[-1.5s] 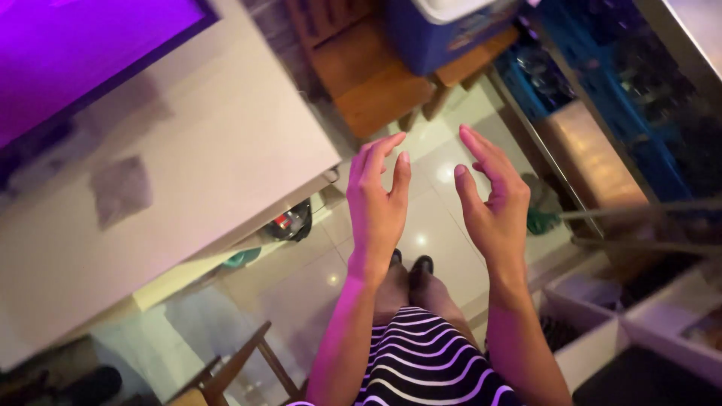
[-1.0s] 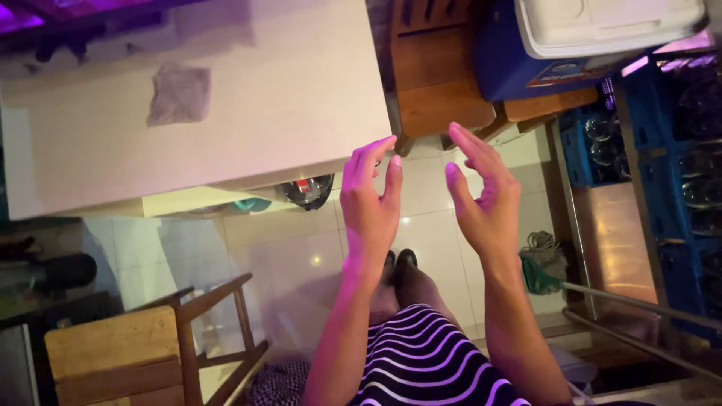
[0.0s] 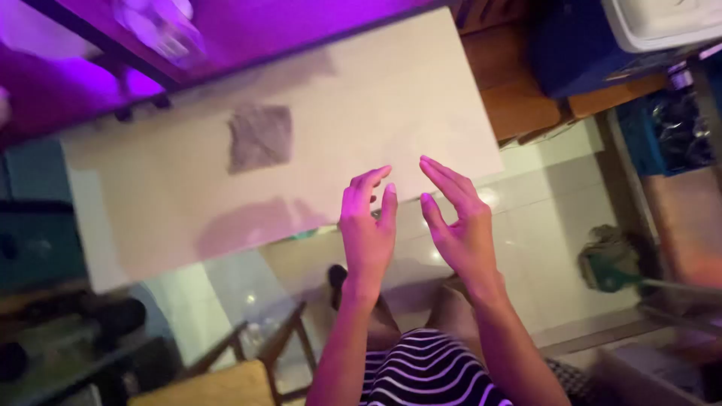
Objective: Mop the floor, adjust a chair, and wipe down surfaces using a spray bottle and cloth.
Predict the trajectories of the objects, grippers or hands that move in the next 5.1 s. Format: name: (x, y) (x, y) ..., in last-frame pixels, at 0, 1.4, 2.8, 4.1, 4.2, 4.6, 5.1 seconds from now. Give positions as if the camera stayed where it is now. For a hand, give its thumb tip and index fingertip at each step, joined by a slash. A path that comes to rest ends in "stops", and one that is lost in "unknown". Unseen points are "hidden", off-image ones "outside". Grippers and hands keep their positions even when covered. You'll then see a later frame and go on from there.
folded grey cloth: (261, 138) (261, 138) (377, 226) (515, 225) (528, 219) (584, 217) (720, 220)
left hand: (391, 187)/(386, 166) (297, 144)/(298, 127) (379, 208)/(376, 197) (538, 216)/(523, 179) (552, 216)/(536, 175) (612, 214)/(597, 173) outside
right hand: (421, 198)/(422, 159) (321, 149)/(329, 120) (401, 217)/(409, 208) (568, 239)/(587, 229) (579, 234)/(600, 224) (644, 232)/(669, 221) outside

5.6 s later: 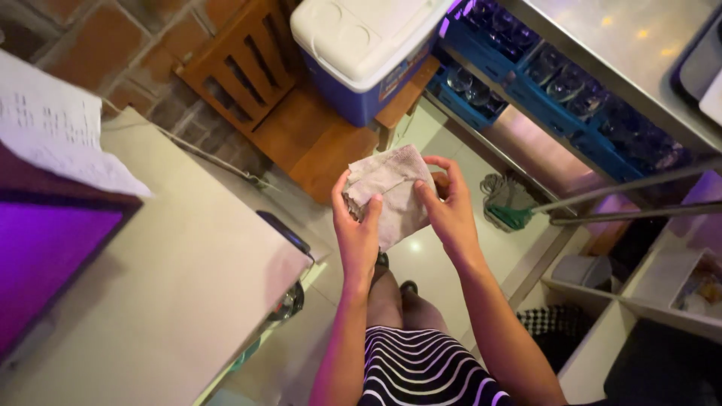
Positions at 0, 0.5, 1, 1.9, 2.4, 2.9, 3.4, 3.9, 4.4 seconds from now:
folded grey cloth: (390, 193) (419, 65) outside outside outside outside outside outside outside
left hand: (379, 196)/(352, 170) (412, 67)/(383, 41) outside outside outside outside outside outside outside
right hand: (417, 184)/(423, 162) (441, 62)/(448, 40) outside outside outside outside outside outside outside

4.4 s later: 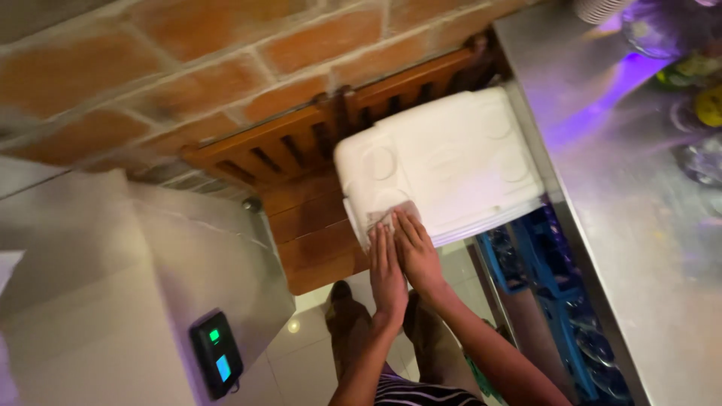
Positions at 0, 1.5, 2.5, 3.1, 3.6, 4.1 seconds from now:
folded grey cloth: (393, 221) (491, 112) (329, 270) (276, 271) (278, 241) (287, 237)
left hand: (394, 254)/(385, 226) (480, 136)/(485, 108) (321, 276)/(309, 262) (261, 273)/(265, 260) (274, 261)/(263, 251) (299, 254)/(293, 238)
right hand: (398, 239)/(396, 214) (498, 125)/(504, 100) (344, 274)/(337, 254) (289, 261)/(300, 242) (309, 243)/(313, 228) (300, 252)/(293, 236)

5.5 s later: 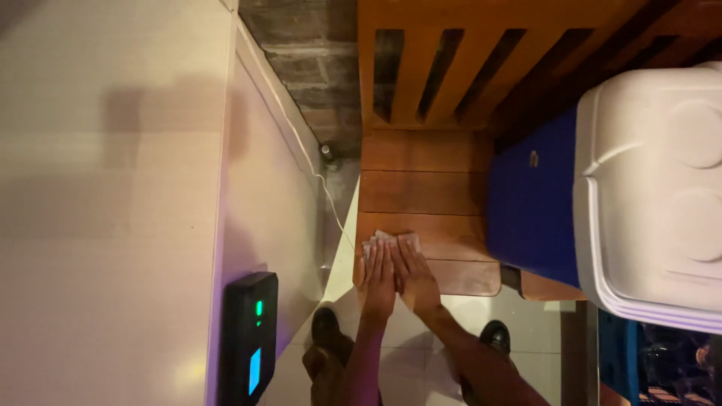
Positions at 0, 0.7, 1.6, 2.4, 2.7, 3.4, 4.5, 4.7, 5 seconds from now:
folded grey cloth: (390, 247) (376, 165) (458, 271) (464, 275) (469, 246) (462, 153) (414, 274) (431, 292) (422, 310)
left hand: (390, 267)/(386, 244) (376, 181)/(369, 159) (450, 292)/(449, 266) (453, 295)/(452, 270) (467, 273)/(472, 251) (421, 186)/(422, 164) (410, 302)/(411, 272) (417, 331)/(426, 292) (400, 321)/(387, 301)
right hand: (395, 270)/(394, 243) (381, 182)/(377, 157) (461, 295)/(460, 267) (463, 298)/(464, 274) (474, 270)/(483, 246) (444, 168)/(448, 154) (423, 298)/(418, 276) (440, 313)/(436, 295) (440, 317)/(442, 298)

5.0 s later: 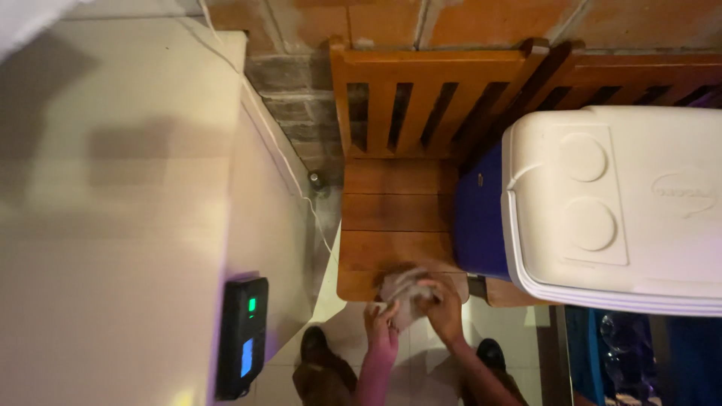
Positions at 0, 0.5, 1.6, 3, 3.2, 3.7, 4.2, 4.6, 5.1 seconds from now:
folded grey cloth: (406, 297) (417, 249) outside outside (295, 6) outside (301, 36) outside (332, 65)
left hand: (389, 308)/(379, 294) (415, 261)/(411, 253) outside (295, 11)/outside (289, 37)/(283, 2) (284, 11)/outside (299, 62)/(288, 36) (292, 3)/outside (328, 84)/(324, 57)
right hand: (420, 300)/(421, 284) (447, 242)/(453, 214) outside (326, 13)/outside (320, 44)/outside (320, 23)/outside (330, 66)/(307, 22) (321, 6)/outside (355, 80)/(346, 56)

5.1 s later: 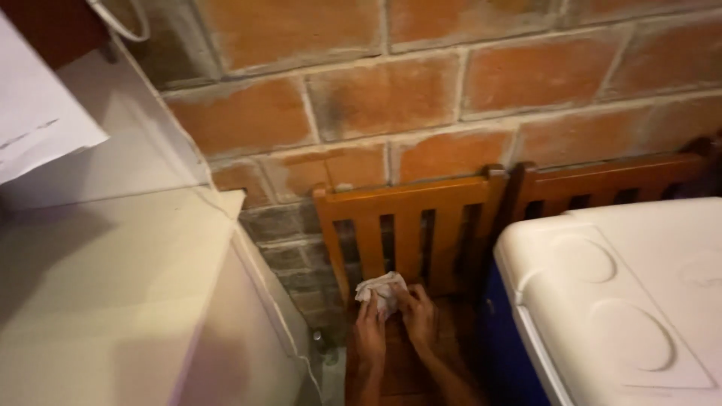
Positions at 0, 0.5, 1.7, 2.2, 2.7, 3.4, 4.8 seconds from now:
folded grey cloth: (381, 293) (448, 234) (437, 335) (444, 345) (423, 311) (248, 293) outside
left hand: (380, 308)/(373, 288) (437, 252)/(435, 229) (436, 339)/(434, 317) (431, 362)/(427, 328) (358, 340)/(369, 325) (209, 305)/(233, 292) outside
right hand: (403, 303)/(392, 287) (464, 255)/(470, 233) (450, 336)/(458, 313) (462, 338)/(464, 304) (446, 300)/(445, 224) (267, 269)/(269, 195) outside

